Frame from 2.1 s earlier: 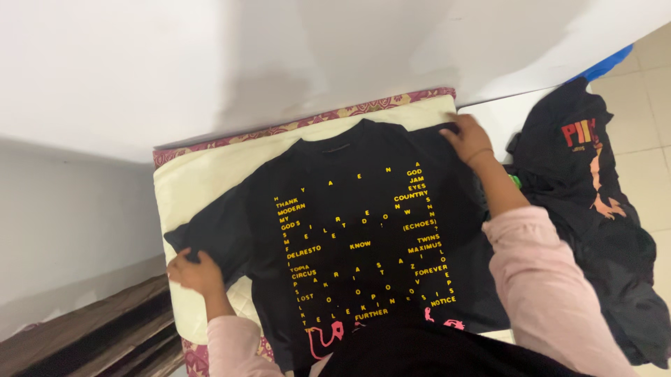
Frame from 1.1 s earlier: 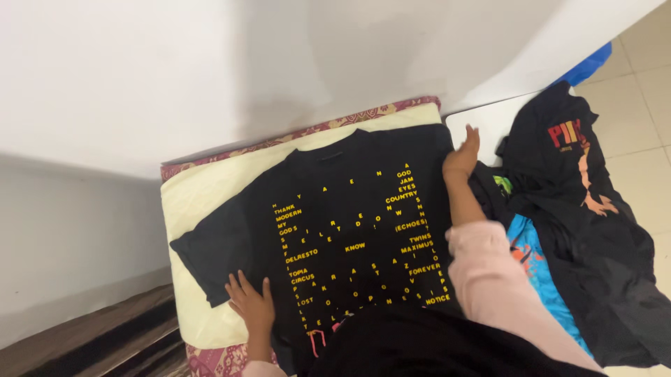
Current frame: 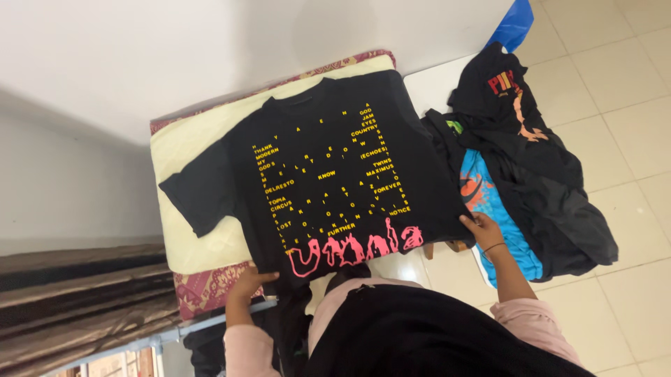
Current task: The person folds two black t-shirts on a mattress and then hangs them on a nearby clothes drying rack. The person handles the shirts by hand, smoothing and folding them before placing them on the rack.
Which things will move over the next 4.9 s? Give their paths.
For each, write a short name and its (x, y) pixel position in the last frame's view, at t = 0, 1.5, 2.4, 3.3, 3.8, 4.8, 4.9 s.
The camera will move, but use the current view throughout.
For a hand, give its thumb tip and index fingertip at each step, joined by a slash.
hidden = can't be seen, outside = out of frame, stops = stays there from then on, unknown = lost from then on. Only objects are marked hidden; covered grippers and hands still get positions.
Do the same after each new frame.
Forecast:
black t-shirt with yellow lettering: (326, 183) (333, 173) (328, 167) (327, 174) stops
left hand: (278, 273)/(267, 266) (243, 230)/(236, 237) (199, 216)/(196, 223) (311, 209)/(288, 195) (302, 211)/(281, 198) (262, 231)/(235, 229) (259, 234)/(232, 236)
right hand: (458, 217)/(462, 214) (432, 127)/(434, 140) (471, 108)/(470, 104) (353, 206)/(356, 183) (420, 203)/(429, 183) (457, 191)/(470, 196) (459, 192)/(469, 195)

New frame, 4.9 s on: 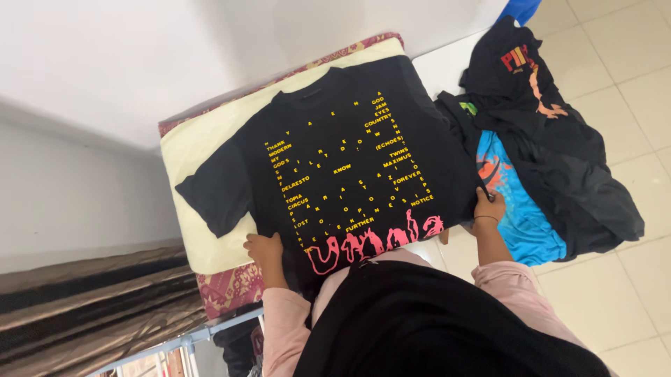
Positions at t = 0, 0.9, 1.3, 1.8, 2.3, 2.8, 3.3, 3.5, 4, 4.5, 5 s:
black t-shirt with yellow lettering: (342, 174) (352, 174) (358, 171) (353, 168) (353, 164) (352, 171) (353, 165) (352, 167) (353, 168) (352, 165) (351, 161)
left hand: (277, 234)/(250, 238) (296, 266)/(288, 259) (307, 282)/(295, 270) (303, 290)/(295, 276) (302, 253)/(294, 265) (280, 256)/(280, 263) (268, 230)/(266, 238) (271, 226)/(267, 234) (255, 212)/(254, 214) (249, 203)/(239, 207) (264, 134)/(256, 133)
right hand: (478, 181)/(488, 184) (476, 186)/(483, 190) (490, 183)/(497, 187) (494, 179)/(501, 182) (488, 169)/(489, 167) (472, 149)/(473, 150) (466, 130)/(474, 130) (458, 129)/(463, 136) (456, 116)/(464, 118) (455, 98)/(463, 104) (390, 74)/(399, 55)

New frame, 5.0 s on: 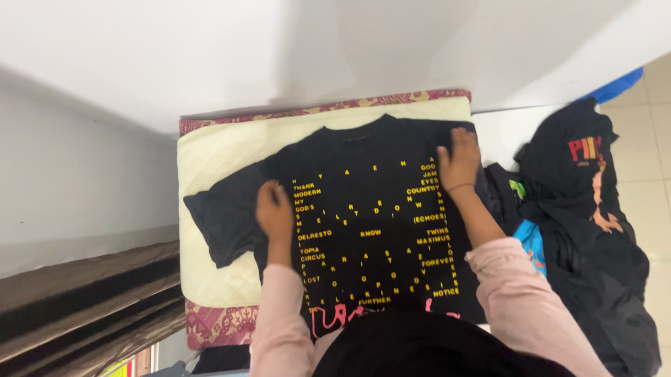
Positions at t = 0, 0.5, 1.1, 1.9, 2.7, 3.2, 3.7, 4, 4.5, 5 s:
left hand: (281, 188)/(272, 183) (301, 156)/(268, 147) (286, 156)/(262, 150) (341, 143)/(325, 120) (267, 235)/(240, 226) (255, 201)/(236, 192) (142, 229)/(153, 221) (74, 251)/(87, 249) outside outside
right hand: (440, 149)/(456, 130) (410, 142)/(433, 115) (431, 142)/(447, 118) (359, 138)/(375, 110) (449, 217)/(467, 197) (288, 365)/(283, 336) outside outside (411, 341)/(407, 326) (544, 229)/(532, 226)

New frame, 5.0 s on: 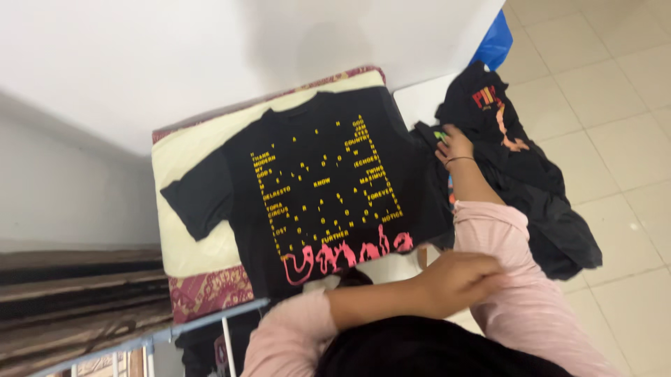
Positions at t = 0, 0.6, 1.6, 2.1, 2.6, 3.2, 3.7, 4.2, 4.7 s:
black t-shirt with yellow lettering: (322, 186) (322, 186) (338, 188) (350, 229) (355, 256) (386, 309) outside outside outside
left hand: (501, 285)/(491, 291) (415, 209)/(412, 207) (255, 179)/(241, 170) (301, 249)/(275, 229) (327, 296)/(308, 287) outside outside outside outside
right hand: (448, 125)/(442, 129) (423, 83)/(424, 88) (368, 120)/(379, 114) (380, 203)/(386, 195) (402, 269)/(399, 258) (435, 303)/(431, 293) outside outside outside

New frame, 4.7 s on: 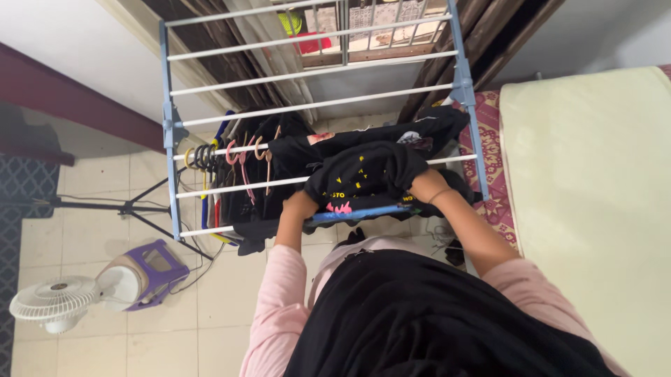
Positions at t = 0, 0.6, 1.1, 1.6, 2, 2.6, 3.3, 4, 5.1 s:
black t-shirt with yellow lettering: (365, 178) (355, 188) (373, 155) (356, 158) (367, 183) (366, 178) (365, 182) (357, 175) (321, 181)
left hand: (317, 201)/(313, 194) (254, 196)/(264, 175) (261, 150)/(239, 131) (295, 158)/(285, 165) (307, 170)/(296, 167) (260, 178)/(244, 182) (273, 164)/(264, 169) (256, 154)/(250, 153) (224, 174)/(222, 180)
right hand: (406, 185)/(403, 174) (446, 192)/(441, 179) (508, 111)/(522, 106) (419, 172)/(424, 165) (412, 172)/(422, 177) (461, 189)/(479, 167) (460, 152)/(474, 134) (466, 129)/(477, 117) (391, 146)/(398, 145)

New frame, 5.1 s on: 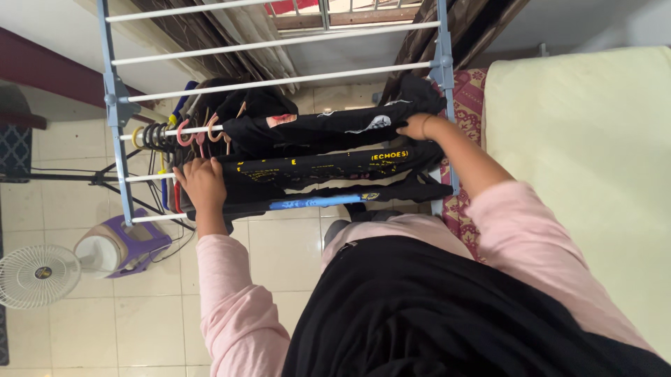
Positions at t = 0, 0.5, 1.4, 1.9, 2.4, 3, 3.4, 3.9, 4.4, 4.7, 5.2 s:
black t-shirt with yellow lettering: (320, 168) (324, 170) (326, 191) (332, 196) (330, 191) stops
black t-shirt with white and red graphic: (330, 128) (330, 128) (330, 128) (330, 128) (330, 128) (339, 165) (343, 163) (343, 159) (326, 164) (325, 160) (322, 168)
left hand: (215, 159)/(214, 165) (221, 182)/(203, 183) (231, 169)/(219, 166) (257, 161)/(252, 169) (249, 161)/(251, 158) (269, 146)/(251, 144) (259, 151)/(245, 151) (249, 152)/(242, 154) (264, 157)/(242, 145) (269, 147)/(265, 123) (253, 151)/(249, 117)
right hand: (396, 133)/(404, 131) (421, 163)/(442, 142) (424, 164)/(434, 154) (419, 168)/(445, 179) (413, 167)/(445, 187) (441, 150)/(452, 146) (455, 149)/(463, 137) (469, 140)/(459, 130) (424, 144)/(428, 118) (407, 142)/(407, 116) (412, 149)/(417, 118)

